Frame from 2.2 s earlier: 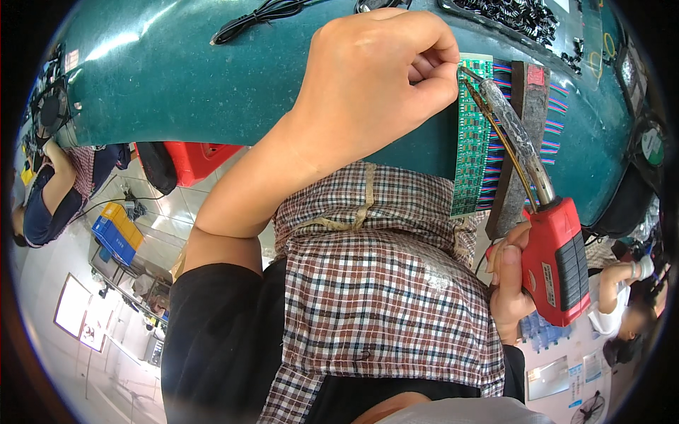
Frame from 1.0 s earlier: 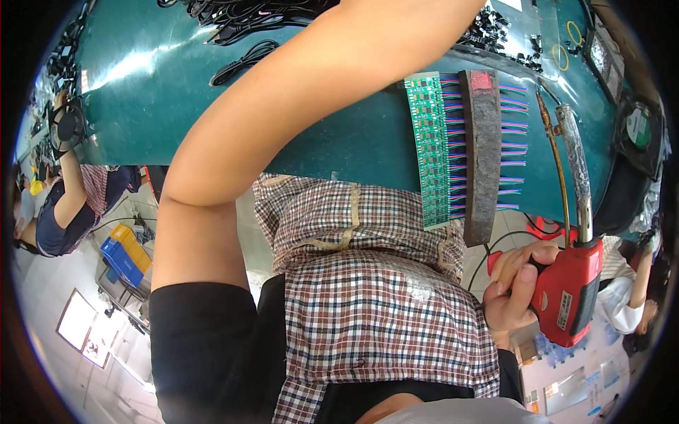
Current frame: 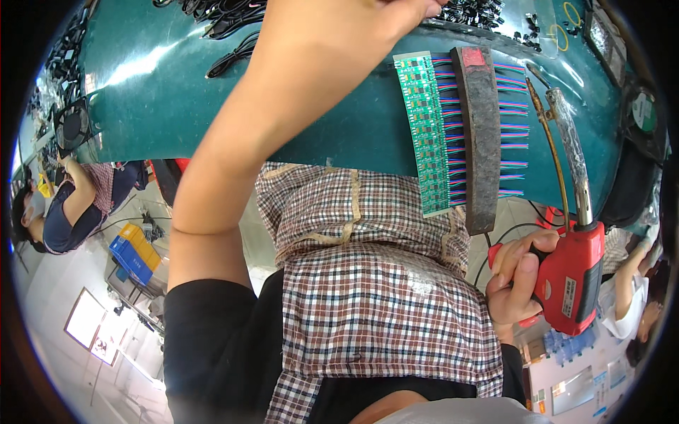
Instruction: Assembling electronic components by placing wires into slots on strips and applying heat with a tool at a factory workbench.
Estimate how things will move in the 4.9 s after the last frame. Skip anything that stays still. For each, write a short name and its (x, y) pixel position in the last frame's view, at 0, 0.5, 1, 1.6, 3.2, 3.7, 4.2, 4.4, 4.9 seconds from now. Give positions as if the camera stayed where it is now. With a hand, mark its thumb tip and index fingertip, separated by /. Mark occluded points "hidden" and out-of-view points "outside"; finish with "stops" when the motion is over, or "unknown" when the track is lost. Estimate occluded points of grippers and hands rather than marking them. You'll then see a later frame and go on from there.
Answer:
red soldering gun: (574, 257) (568, 253) (562, 249) (548, 239) (531, 227) (531, 229) (553, 242) (567, 254) (569, 259)
small black component: (440, 8) (410, 82) (402, 79) (406, 81) (411, 83) hidden hidden hidden (387, 77)
left hand: (424, 2)/outside (387, 85)/(384, 74) (388, 86)/(390, 70) stops
right hand: (524, 260)/(535, 235) (518, 256)/(529, 232) (509, 256)/(524, 232) (493, 255)/(506, 228) (483, 243)/(493, 237) (480, 245)/(488, 238) (497, 248)/(507, 237) (514, 251)/(524, 235) (520, 259)/(528, 240)

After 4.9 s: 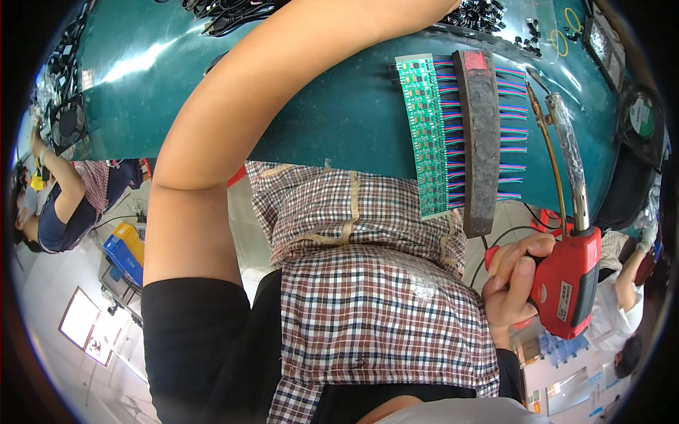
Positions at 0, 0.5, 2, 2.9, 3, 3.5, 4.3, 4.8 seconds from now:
red soldering gun: (570, 261) (556, 255) (526, 236) (535, 239) (536, 242) (544, 245) (556, 254) (537, 244)
left hand: outside (393, 83)/(402, 75) unknown
right hand: (521, 261)/(529, 242) (502, 259)/(513, 243) (476, 252)/(486, 245) (482, 251)/(491, 251) (482, 252)/(491, 254) (497, 250)/(506, 237) (506, 255)/(519, 237) (487, 255)/(497, 234)

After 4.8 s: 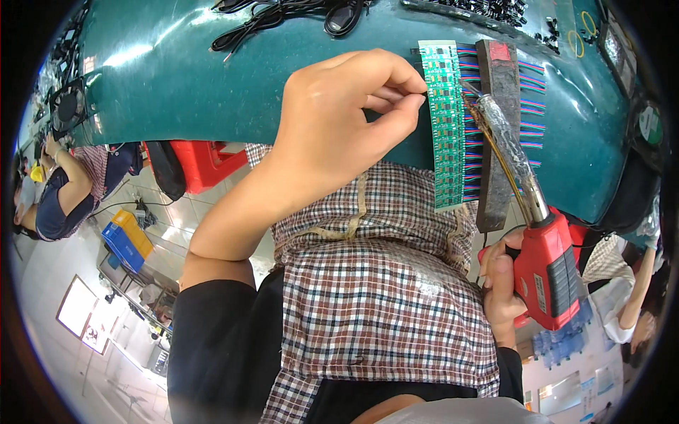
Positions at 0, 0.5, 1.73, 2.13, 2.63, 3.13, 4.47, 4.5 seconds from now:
red soldering gun: (545, 247) (534, 241) (532, 240) (535, 243) (536, 243) (539, 245) (548, 238) (550, 239)
left hand: (411, 97)/(417, 90) (411, 96)/(419, 85) (415, 97)/(420, 85) (412, 97)/(416, 85) (411, 98)/(417, 85) (412, 97)/(416, 85) (414, 80)/(416, 71) (414, 80)/(416, 71)
right hand: (495, 255)/(506, 234) (482, 254)/(490, 245) (479, 254)/(492, 251) (482, 256)/(492, 249) (486, 255)/(493, 251) (489, 257)/(499, 255) (492, 244)/(500, 240) (495, 244)/(501, 240)

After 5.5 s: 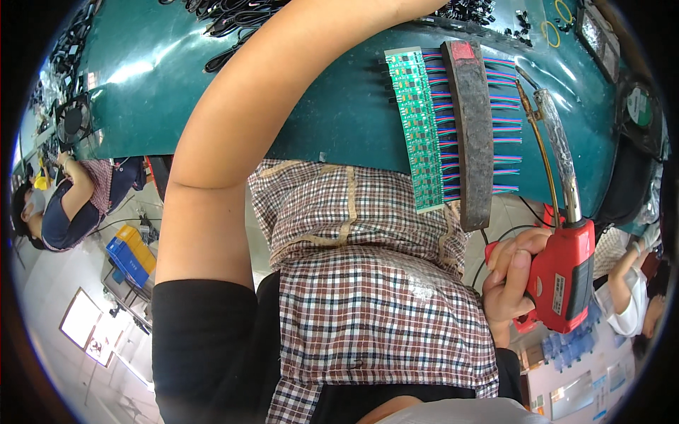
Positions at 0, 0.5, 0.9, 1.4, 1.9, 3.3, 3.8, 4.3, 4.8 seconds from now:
red soldering gun: (564, 254) (562, 258) (535, 246) (521, 236) (520, 234) (517, 235) (520, 236) (515, 232) (608, 242)
left hand: outside outside (385, 112)/(390, 102) (391, 108)/(394, 96) (391, 109)/(394, 97) (387, 109)/(389, 97) (385, 110)/(387, 98) unknown
right hand: (513, 254)/(520, 240) (514, 259)/(519, 242) (481, 258)/(488, 251) (474, 252)/(483, 238) (473, 249)/(480, 247) (472, 251)/(481, 244) (472, 250)/(479, 243) (474, 247)/(481, 244) (566, 227)/(575, 213)

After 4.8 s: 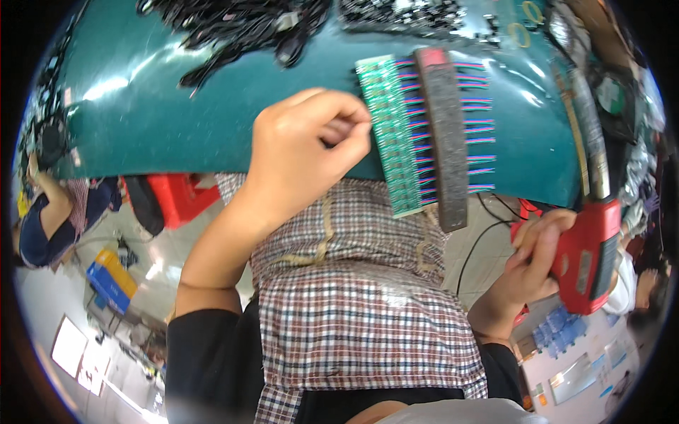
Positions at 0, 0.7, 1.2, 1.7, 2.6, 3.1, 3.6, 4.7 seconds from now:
red soldering gun: (590, 233) (616, 144) (597, 230) (560, 257) (499, 239) (499, 235) (503, 240) (512, 247)
left hand: (363, 127)/(363, 118) (397, 13)/(398, 5) outside (398, 50)/(399, 38) (365, 129)/(367, 121) (364, 129)/(367, 118) unknown
right hand: (546, 223)/(554, 210) (585, 136)/(590, 130) (558, 224)/(573, 203) (515, 256)/(532, 232) (454, 257)/(457, 247) (453, 257)/(460, 253) (454, 260)/(462, 254) (461, 258)/(470, 258)

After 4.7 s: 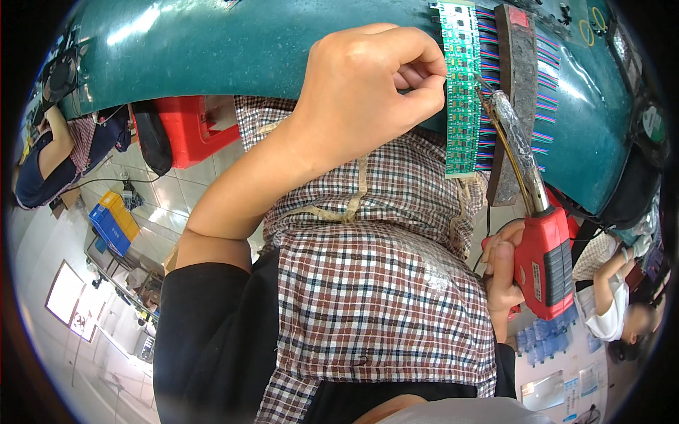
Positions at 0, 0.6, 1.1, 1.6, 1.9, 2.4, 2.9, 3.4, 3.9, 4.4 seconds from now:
red soldering gun: (545, 241) (550, 248) (552, 252) (546, 251) (534, 244) (532, 238) (531, 240) (531, 242) (540, 249) (564, 266)
small black component: hidden (412, 59) (441, 83) (442, 88) (444, 89) (444, 91) hidden hidden hidden hidden
right hand: (493, 241)/(502, 243) (500, 245)/(503, 246) (502, 248)/(504, 246) (501, 247)/(507, 249) (483, 250)/(495, 235) (485, 243)/(492, 243) (486, 246)/(494, 247) (485, 247)/(493, 246) (492, 248)/(500, 252) (521, 257)/(527, 248)

